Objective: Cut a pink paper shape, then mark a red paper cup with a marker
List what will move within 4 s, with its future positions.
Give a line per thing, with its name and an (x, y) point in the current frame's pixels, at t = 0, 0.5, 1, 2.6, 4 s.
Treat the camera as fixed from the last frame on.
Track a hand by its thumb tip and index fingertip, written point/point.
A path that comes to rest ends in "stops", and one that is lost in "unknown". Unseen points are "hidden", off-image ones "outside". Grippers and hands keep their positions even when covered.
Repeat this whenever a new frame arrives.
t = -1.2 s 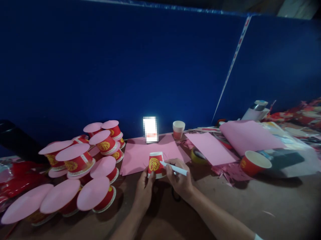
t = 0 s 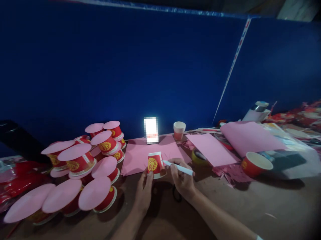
white marker pen: (180, 168) (174, 169) (173, 169) hidden (169, 175)
left hand: (152, 172)/(152, 165) (145, 169)/(148, 162) (143, 169)/(149, 162) (149, 171)/(150, 166) (152, 172)/(152, 166)

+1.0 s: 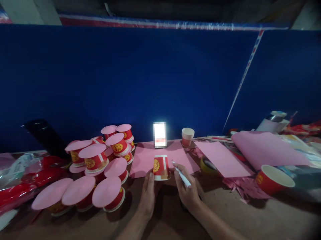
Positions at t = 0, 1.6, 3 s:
white marker pen: (182, 175) hidden (178, 181)
left hand: (152, 172)/(158, 166) (157, 176)/(158, 170) (161, 177)/(160, 171)

